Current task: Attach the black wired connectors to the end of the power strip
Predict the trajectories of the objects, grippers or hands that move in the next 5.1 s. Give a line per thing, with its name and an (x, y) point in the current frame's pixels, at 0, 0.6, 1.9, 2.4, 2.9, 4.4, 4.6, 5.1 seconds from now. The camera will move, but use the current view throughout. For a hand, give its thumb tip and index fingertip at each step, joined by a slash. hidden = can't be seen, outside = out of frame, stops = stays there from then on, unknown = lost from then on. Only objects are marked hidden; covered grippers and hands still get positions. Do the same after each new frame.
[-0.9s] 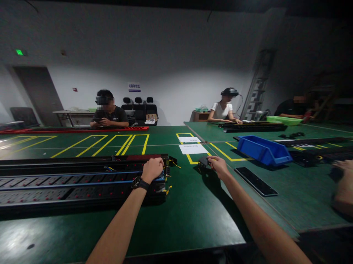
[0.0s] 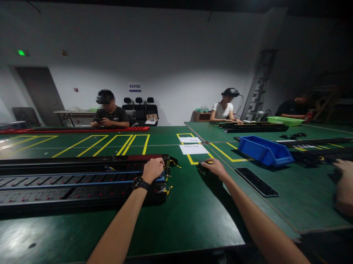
right hand: (202, 163)/(206, 162) (202, 164)/(205, 164) (168, 178)/(167, 177) (172, 177)/(169, 177) (169, 178)/(167, 177) (173, 179)/(166, 174) (174, 178)/(166, 174) (171, 177)/(166, 177)

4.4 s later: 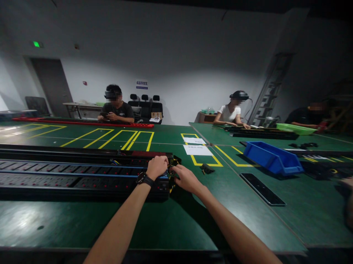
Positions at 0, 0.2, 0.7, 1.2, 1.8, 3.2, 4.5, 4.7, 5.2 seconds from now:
black connector with yellow wire: (173, 172) (174, 172) (173, 172) (173, 172) (182, 165) (209, 169) stops
right hand: (177, 178)/(170, 172) (178, 176)/(170, 172) (174, 175)/(170, 174) (171, 175)/(169, 175) (177, 164)/(175, 165) (209, 163)/(212, 165) (211, 161)/(211, 168) (212, 161)/(212, 167) (204, 159)/(203, 163)

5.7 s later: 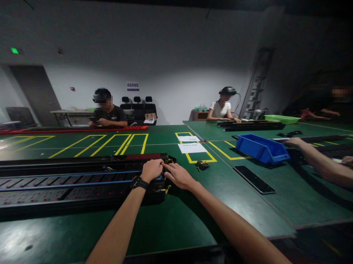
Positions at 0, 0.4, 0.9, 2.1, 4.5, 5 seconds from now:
black connector with yellow wire: (167, 168) (169, 166) (170, 167) (171, 166) (211, 159) (210, 161)
right hand: (164, 174)/(162, 164) (171, 168)/(170, 165) (173, 168)/(172, 165) (173, 169)/(171, 165) (217, 159)/(216, 157) (215, 161)/(215, 160)

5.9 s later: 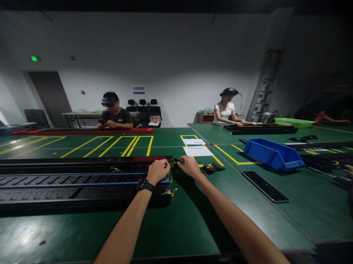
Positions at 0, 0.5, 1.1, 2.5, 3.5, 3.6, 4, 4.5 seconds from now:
black connector with yellow wire: (180, 161) (205, 154) (204, 160) (201, 161) stops
small black connector with yellow wire: (172, 162) (172, 162) (172, 162) (177, 165) (176, 166) (179, 166) (197, 167) (187, 175)
right hand: (180, 162)/(180, 161) (209, 153)/(207, 154) (204, 159)/(202, 159) (181, 166)/(182, 169) (177, 165)/(178, 168) (178, 165)/(179, 168) (193, 165)/(192, 168) (186, 175)/(186, 179)

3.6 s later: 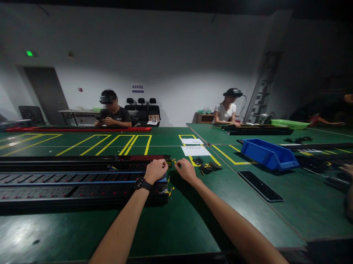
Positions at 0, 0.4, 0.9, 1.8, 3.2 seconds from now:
small black connector with yellow wire: (177, 165) (195, 166) (184, 174) stops
right hand: (176, 164)/(177, 167) (190, 164)/(190, 168) (184, 174)/(183, 178) stops

